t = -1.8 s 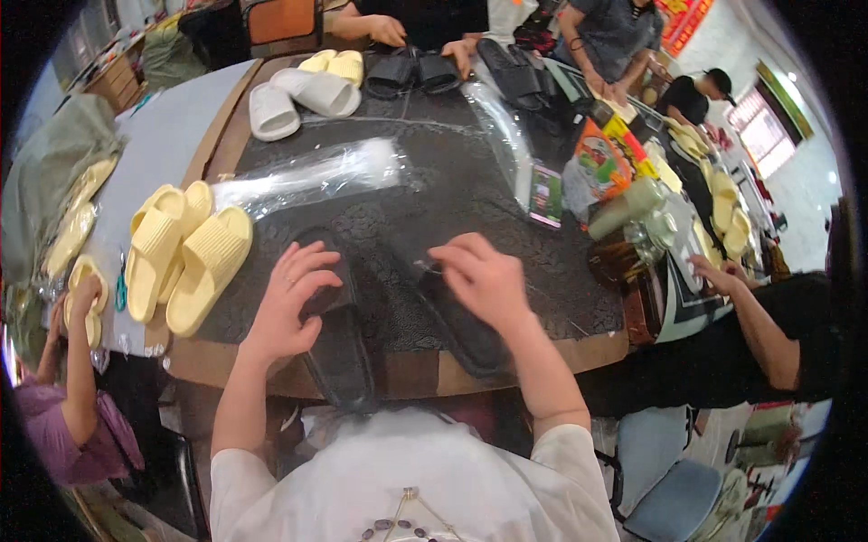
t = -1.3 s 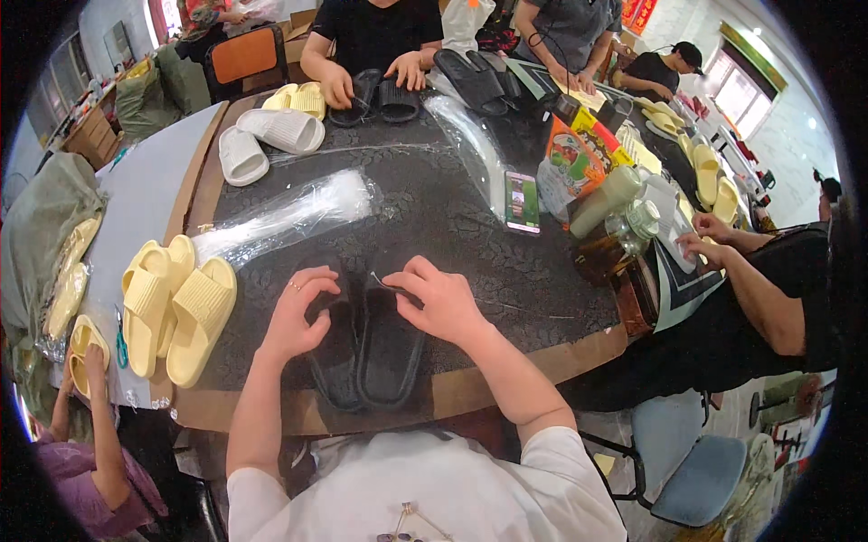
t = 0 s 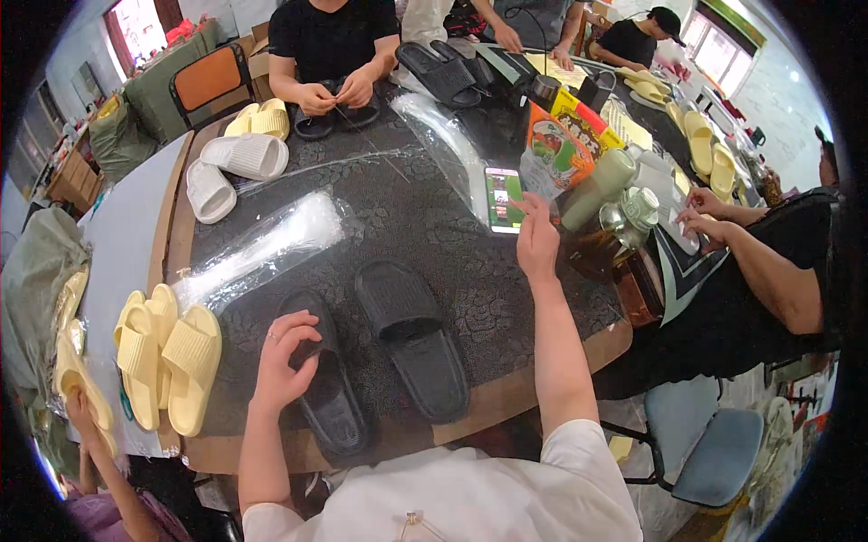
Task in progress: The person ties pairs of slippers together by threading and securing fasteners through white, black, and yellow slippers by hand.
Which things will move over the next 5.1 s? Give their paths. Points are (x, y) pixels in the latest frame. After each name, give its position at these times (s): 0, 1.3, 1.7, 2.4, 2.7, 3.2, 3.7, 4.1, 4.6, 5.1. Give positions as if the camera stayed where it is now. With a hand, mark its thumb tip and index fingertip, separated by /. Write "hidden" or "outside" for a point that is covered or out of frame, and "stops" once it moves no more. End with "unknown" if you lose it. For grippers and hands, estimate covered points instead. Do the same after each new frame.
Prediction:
clear plastic fastener: hidden hidden hidden hidden hidden (346, 389) (355, 381) (363, 375) (372, 367) (406, 357)
left hand: (311, 356)/(314, 341) (310, 358)/(313, 340) (310, 358)/(313, 341) (313, 355)/(315, 339) (309, 361)/(308, 344) (277, 318)/(275, 295) (296, 328)/(291, 315) (309, 307)/(300, 316) (297, 314)/(301, 311) (296, 304)/(290, 290)
right hand: (533, 215)/(530, 196) (545, 215)/(544, 200) (538, 215)/(536, 198) (545, 211)/(546, 204) (525, 203)/(516, 207) (363, 391)/(350, 402) (311, 365)/(306, 368) (307, 357)/(303, 359) (411, 405)/(396, 410) (537, 352)/(537, 357)

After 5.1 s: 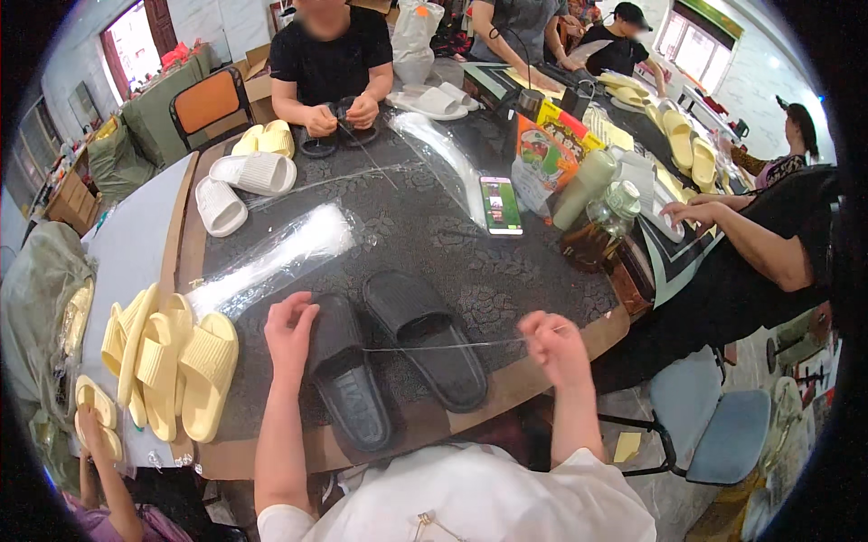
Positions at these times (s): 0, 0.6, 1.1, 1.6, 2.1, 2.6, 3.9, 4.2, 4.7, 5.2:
black slipper: (425, 339) (425, 339) (410, 361) (416, 350) (414, 358) stops
clear plastic fastener: (420, 348) (391, 366) (383, 336) (373, 298) (347, 276) (353, 261) (362, 260) (348, 264) stops
left hand: (312, 308)/(305, 296) (302, 271)/(310, 281) (381, 290)/(373, 293) (370, 279)/(370, 281) (334, 258)/(337, 258) (336, 262)/(344, 251) (345, 259)/(349, 259) (336, 260)/(345, 262) stops
right hand: (540, 332)/(540, 338) (421, 352)/(413, 356) (386, 342)/(380, 345) (415, 347)/(404, 344) (355, 275)/(353, 264) (359, 265)/(359, 272) (362, 265)/(363, 267) (359, 274)/(361, 278) stops

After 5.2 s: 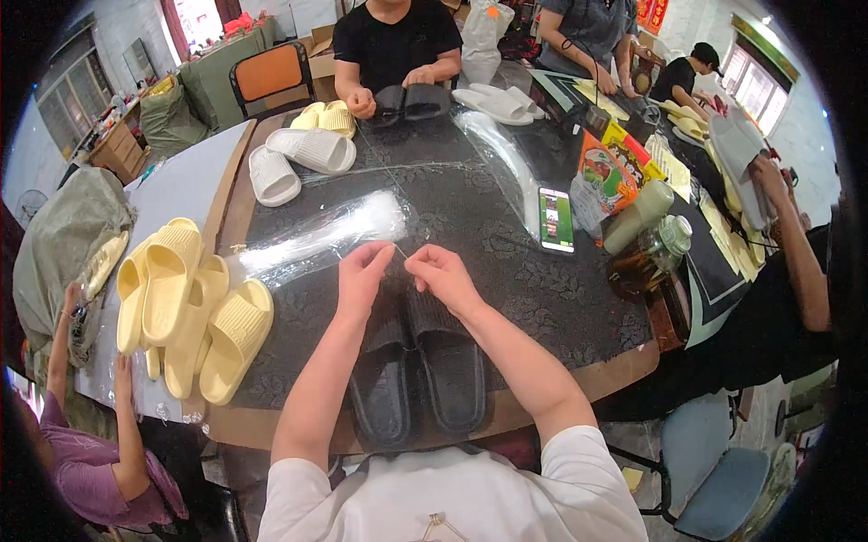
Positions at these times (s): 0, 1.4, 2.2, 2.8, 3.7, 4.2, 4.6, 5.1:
black slipper: (382, 366) (382, 366) (382, 366) (382, 366) (382, 366) (382, 366) (382, 366) (404, 365)
black slipper: (449, 356) (449, 356) (449, 356) (449, 356) (449, 356) (449, 356) (449, 356) (453, 336)
yellow slipper: (134, 291) (134, 291) (134, 291) (134, 291) (134, 291) (134, 291) (134, 291) (144, 269)
yellow slipper: (171, 280) (171, 280) (171, 280) (171, 280) (171, 280) (171, 280) (171, 280) (181, 257)
clear plastic fastener: (400, 252) (404, 260) (421, 257) (417, 252) (405, 260) (407, 255) hidden hidden
left hand: (390, 248)/(392, 246) (402, 261)/(403, 265) (413, 256)/(412, 259) (411, 253)/(416, 256) (401, 261)/(402, 265) (391, 237)/(388, 234) (161, 269)/(132, 241) (165, 255)/(147, 265)
right hand: (408, 262)/(411, 267) (408, 266)/(410, 269) (425, 257)/(427, 260) (423, 251)/(422, 255) (408, 263)/(409, 265) (416, 264)/(419, 249) (450, 392)/(453, 374) (418, 355)/(439, 344)

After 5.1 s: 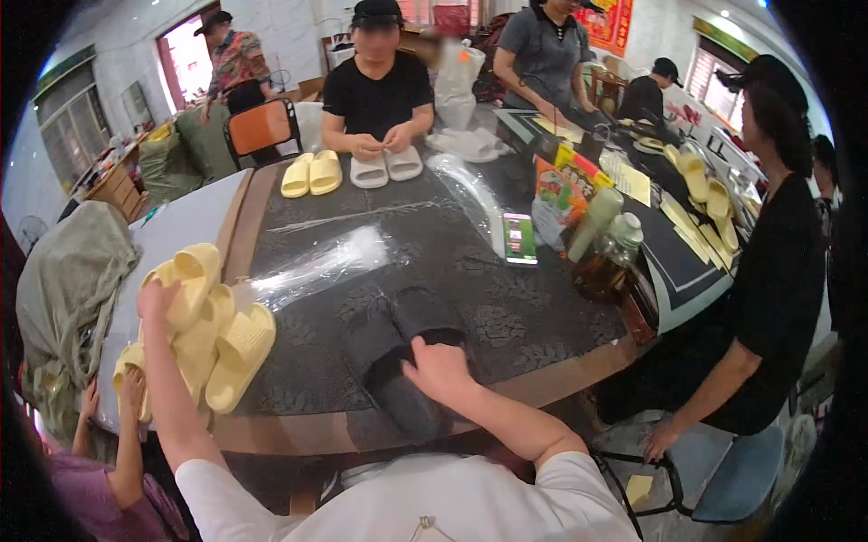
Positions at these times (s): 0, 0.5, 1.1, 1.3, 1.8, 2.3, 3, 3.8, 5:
black slipper: (392, 373) (551, 359) (544, 356) (544, 356) (544, 356) (544, 356) (544, 356) (544, 356) hidden
black slipper: (434, 344) (586, 338) (569, 336) (569, 336) (569, 336) (569, 336) (569, 336) (569, 336) hidden
yellow slipper: (159, 291) (196, 269) (324, 317) (341, 329) (346, 364) (364, 378) stops
yellow slipper: (193, 283) (240, 299) (360, 309) (380, 305) (415, 368) stops
left hand: (178, 281)/(161, 288) (193, 268)/(189, 261) (319, 322)/(313, 326) (336, 331)/(331, 335) (377, 377)/(371, 372) (372, 306)/(370, 293) (362, 288)/(362, 283) (386, 288)/(386, 283) (379, 289)/(377, 286)
right hand: (405, 363)/(422, 353) (578, 347)/(597, 332) (392, 351)/(434, 280) (390, 341)/(420, 281) (437, 357)/(441, 318) (404, 300)/(410, 286) (396, 307)/(399, 305) (405, 295)/(404, 295) (402, 292)/(402, 295)

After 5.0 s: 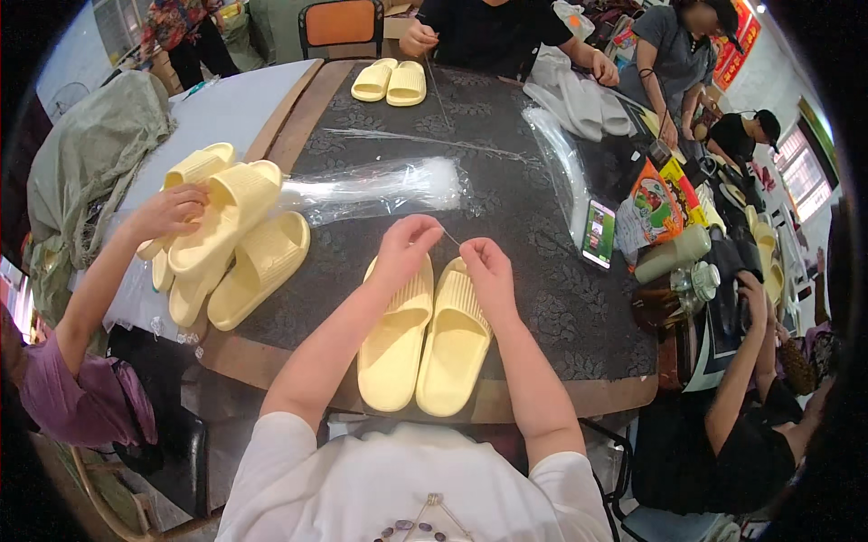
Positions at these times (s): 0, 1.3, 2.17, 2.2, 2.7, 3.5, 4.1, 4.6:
left hand: (438, 234)/(436, 229) (429, 230)/(432, 229) (441, 244)/(440, 241) (446, 251)/(444, 246) (428, 228)/(430, 227) (424, 225)/(425, 226) (419, 220)/(421, 222) (334, 190)/(299, 143)
right hand: (464, 247)/(461, 249) (463, 247)/(461, 251) (456, 252)/(454, 255) (454, 253)/(453, 256) (461, 249)/(460, 253) (467, 251)/(471, 243) (513, 540)/outside (425, 331)/(454, 318)

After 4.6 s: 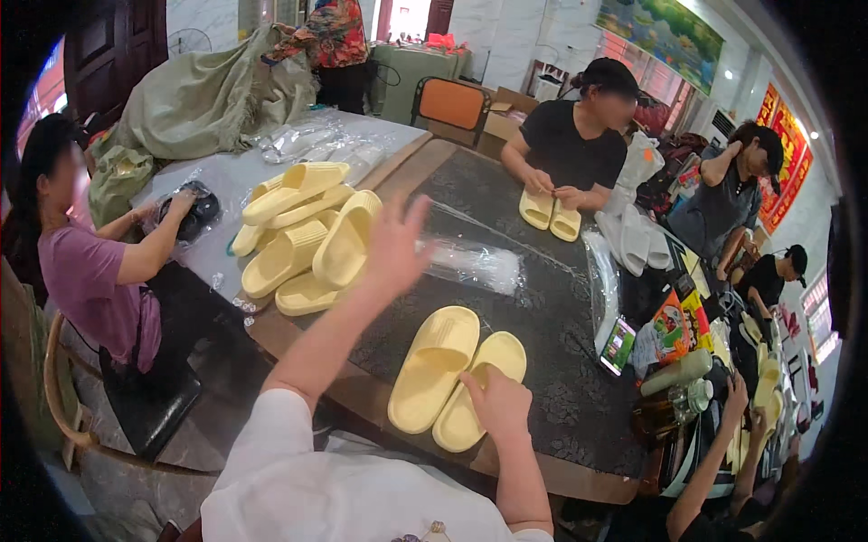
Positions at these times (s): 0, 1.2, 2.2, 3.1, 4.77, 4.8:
yellow slipper: (433, 369) (578, 447) stops
yellow slipper: (480, 390) (616, 451) stops
yellow slipper: (294, 191) (462, 295) (424, 348) (430, 374) stops
yellow slipper: (347, 238) (471, 352) (480, 385) stops
left hand: (433, 244)/(422, 198) (458, 326)/(460, 312) (457, 313)/(470, 289) (474, 312)/(477, 310) (483, 300)/(483, 299) (483, 301)/(484, 299)
right hand: (462, 378)/(487, 378) (597, 448)/(629, 439) (503, 380)/(509, 355) (508, 355)/(518, 340) (501, 316)/(501, 316) (500, 316)/(500, 317)

